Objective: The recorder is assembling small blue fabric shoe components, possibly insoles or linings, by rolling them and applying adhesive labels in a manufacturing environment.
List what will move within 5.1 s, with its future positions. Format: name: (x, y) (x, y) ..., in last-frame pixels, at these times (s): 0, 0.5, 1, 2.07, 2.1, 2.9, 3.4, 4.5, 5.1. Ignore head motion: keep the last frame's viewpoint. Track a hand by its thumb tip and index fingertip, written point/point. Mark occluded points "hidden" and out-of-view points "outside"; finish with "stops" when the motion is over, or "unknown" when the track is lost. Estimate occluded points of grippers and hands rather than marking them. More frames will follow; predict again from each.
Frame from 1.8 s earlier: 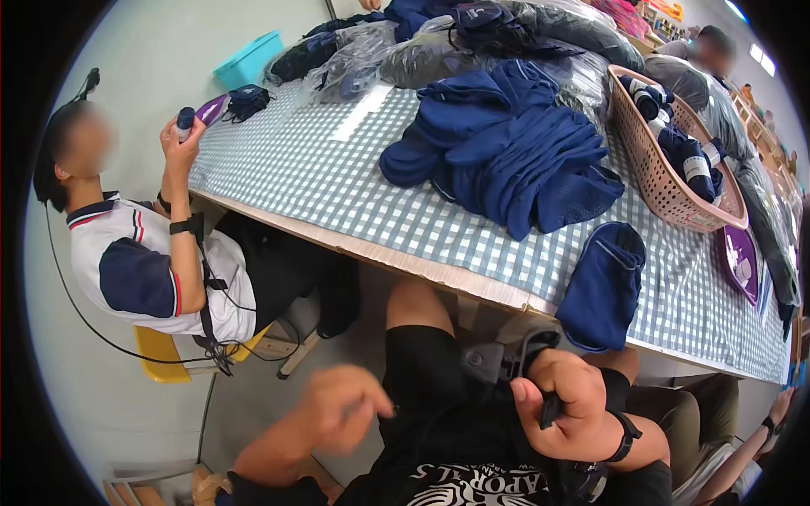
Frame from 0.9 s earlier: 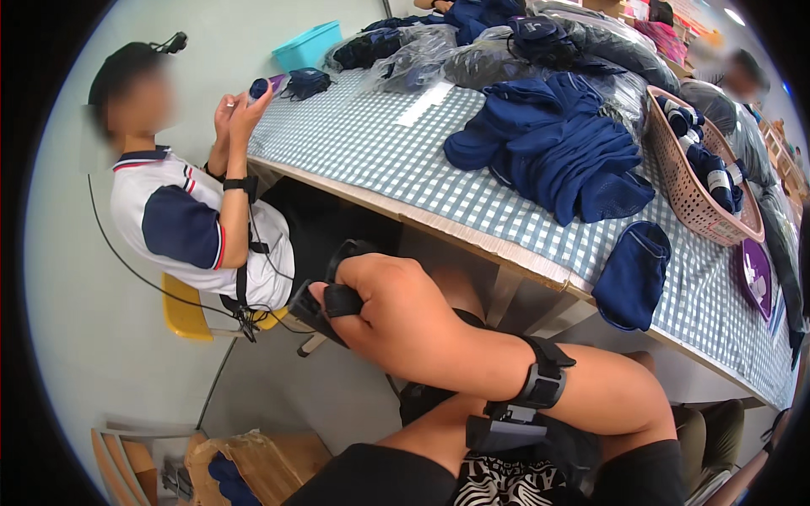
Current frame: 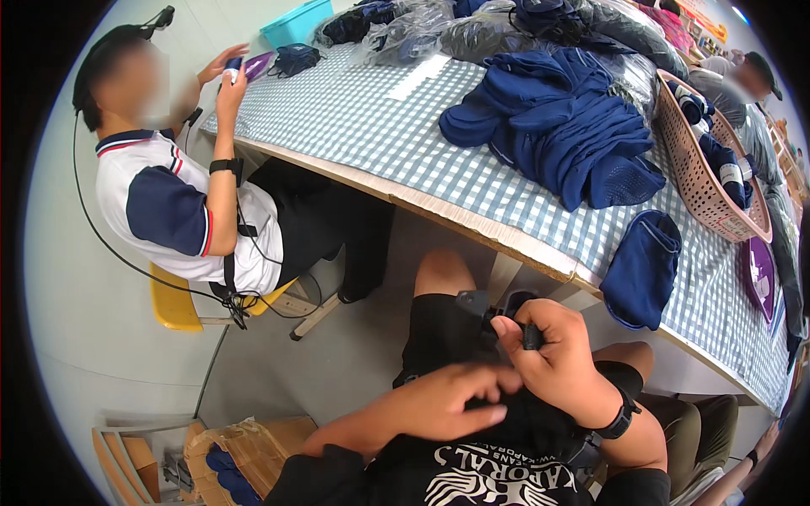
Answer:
black wrist camera with strap: (487, 311) (504, 376) (574, 371) (543, 410) (546, 411) (557, 401) (529, 381) (514, 341) (437, 339)
left hand: (499, 404)/(510, 372) (483, 329)/(497, 302) (406, 444)/(414, 431) (345, 473)/(349, 473) (343, 481)/(349, 480) (340, 481)/(337, 490) (339, 479)/(341, 466) (346, 495)/(368, 484) (334, 499)/outside
right hand: (494, 325)/(527, 339) (514, 361)/(543, 368) (614, 370)/(594, 346) (560, 431)/(577, 377) (562, 430)/(579, 377) (574, 421)/(585, 372) (527, 399)/(565, 364) (516, 353)/(544, 342) (442, 345)/(480, 340)

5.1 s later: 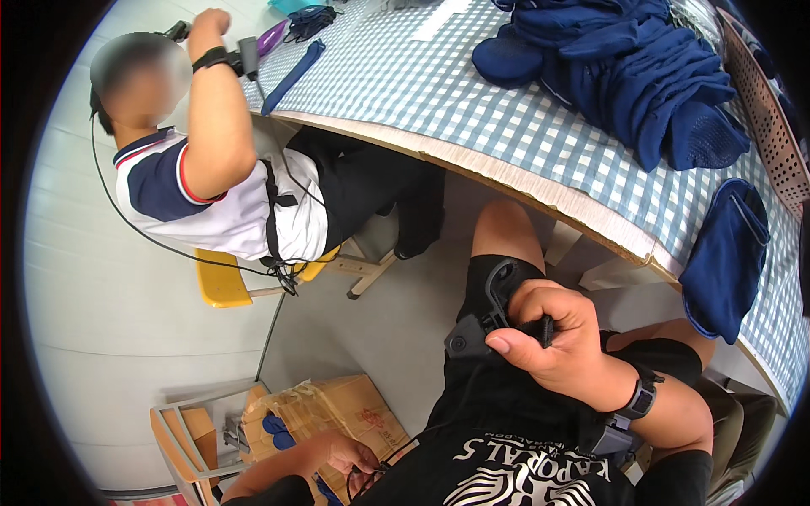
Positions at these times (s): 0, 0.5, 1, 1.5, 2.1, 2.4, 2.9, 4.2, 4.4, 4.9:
black wrist camera with strap: (476, 334) (478, 345) (462, 328) (460, 326) (450, 331) (448, 332) (450, 327) (454, 325) (459, 322) (469, 341)
left hand: (370, 475)/(368, 482) (345, 469)/(362, 478) (347, 481)/(360, 488) (350, 478)/(353, 490) (375, 484)/(366, 475) (384, 475)/(383, 458) (379, 474)/(392, 461) (398, 492)/(396, 488) (403, 474)/(409, 477) (358, 502)/(367, 505)
right hand: (481, 343)/(530, 336) (488, 358)/(532, 347) (467, 335)/(483, 348) (462, 340)/(479, 352) (449, 346)/(474, 354) (449, 348)/(476, 355) (451, 344)/(478, 351) (453, 342)/(480, 350) (457, 338)/(482, 348) (463, 349)/(493, 356)

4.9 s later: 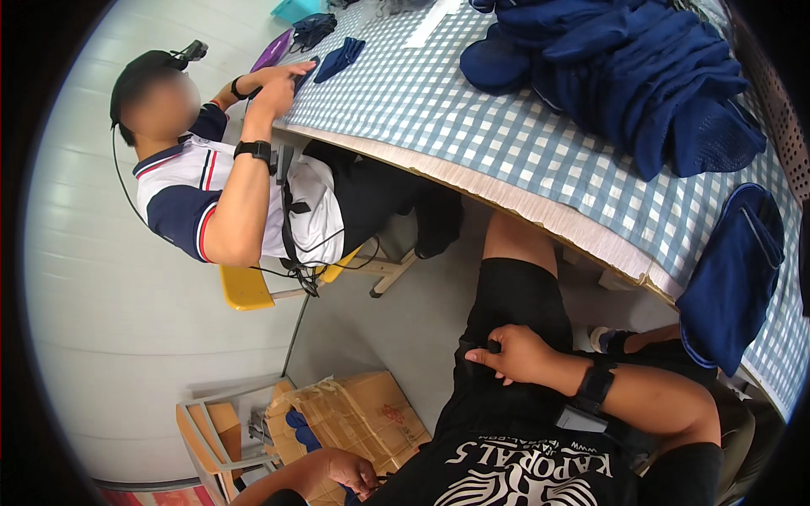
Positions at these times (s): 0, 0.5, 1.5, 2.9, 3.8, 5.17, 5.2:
black wrist camera with strap: (473, 347) (456, 333) (442, 365) (436, 399) (463, 357) (470, 354) (470, 354)
left hand: (363, 495)/(373, 500) (408, 468)/(407, 462) (412, 474)/(413, 474) (407, 475)/(410, 483) (345, 464)/(341, 469) (408, 484)/(413, 471) (408, 482)/(413, 470)
right hand: (466, 354)/(498, 362) (450, 330)/(466, 346) (442, 378)/(462, 369) (459, 399)/(449, 391) (453, 408)/(449, 391) (465, 399)/(467, 388) (466, 398)/(468, 388)

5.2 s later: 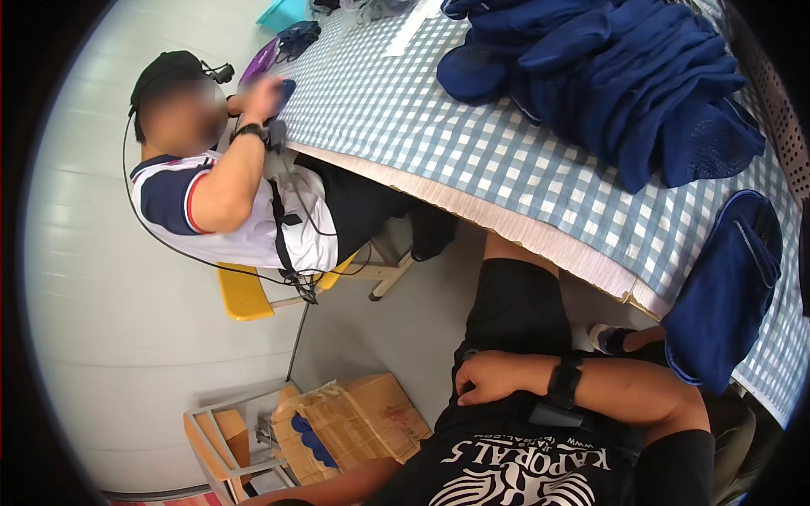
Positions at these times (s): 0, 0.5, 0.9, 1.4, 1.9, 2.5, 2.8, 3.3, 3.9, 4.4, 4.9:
left hand: (406, 486)/(411, 474) (398, 481)/(400, 477) (374, 468)/(387, 468) (332, 432)/(346, 441) (370, 462)/(360, 453) (341, 428)/(332, 422) (339, 442)/(338, 435) (362, 466)/(351, 459) (371, 460)/(363, 467) (352, 459)/(338, 455) (303, 419)/(293, 405)

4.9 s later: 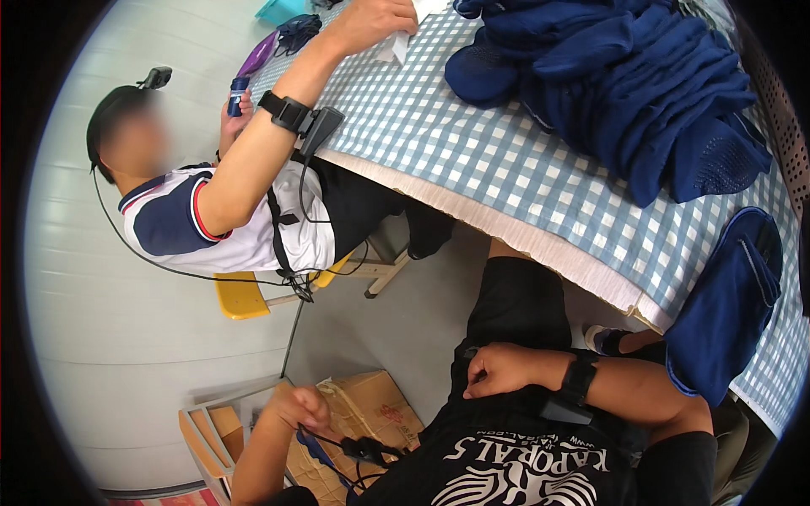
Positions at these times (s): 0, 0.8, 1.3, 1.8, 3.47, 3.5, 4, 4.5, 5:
black wrist camera with strap: (470, 355) (471, 351) (510, 391) (569, 401) (514, 388) (519, 393) (514, 389) (502, 437) (514, 448)
left hand: (307, 423)/(295, 409) (410, 461)/(413, 441) (529, 398)/(554, 380) (565, 366)/(580, 339) (514, 401)/(515, 331) (520, 408)/(522, 339) (468, 377)/(552, 357) (532, 400)/(529, 380) (526, 454)/(551, 447)
right hand: (466, 397)/(475, 389) (475, 383)/(461, 368) (506, 407)/(515, 373) (571, 403)/(581, 360) (538, 424)/(551, 372) (538, 424)/(552, 371) (571, 431)/(576, 416) (561, 434)/(568, 423) (568, 442)/(576, 432)

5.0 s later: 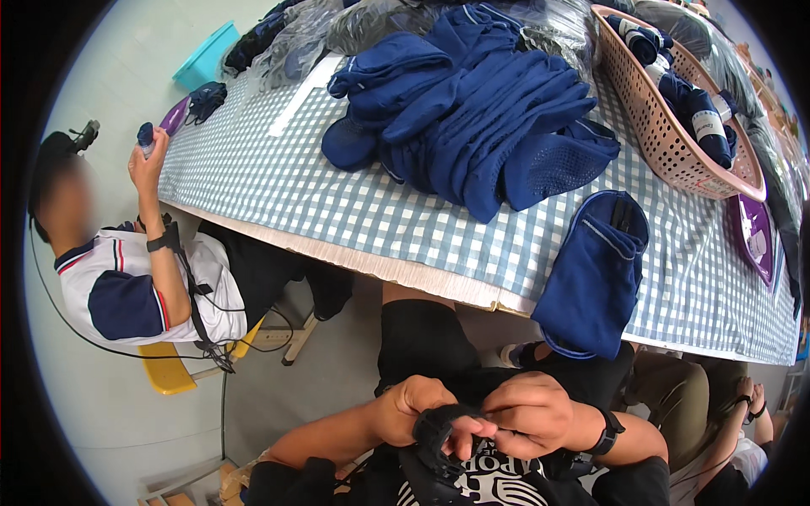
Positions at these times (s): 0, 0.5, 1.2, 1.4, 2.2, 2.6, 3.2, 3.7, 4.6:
black wrist camera with strap: (438, 448) (419, 435) (409, 433) (427, 446) (433, 454) (421, 450) (376, 419) (435, 433) (421, 427)
left hand: (450, 450)/(468, 436) (403, 401)/(414, 379) (395, 492)/(489, 319) (465, 502)/(433, 294) (530, 409)/(426, 230) (530, 357)/(566, 314) (464, 432)/(517, 268) (535, 356)/(525, 347) (495, 327)/(497, 303)
right hand: (490, 432)/(491, 421) (477, 438)/(483, 430) (473, 437)/(490, 428) (473, 435)/(492, 427) (453, 462)/(462, 455) (449, 449)/(462, 443) (451, 446)/(432, 437) (437, 454)/(444, 447) (470, 430)/(422, 396)

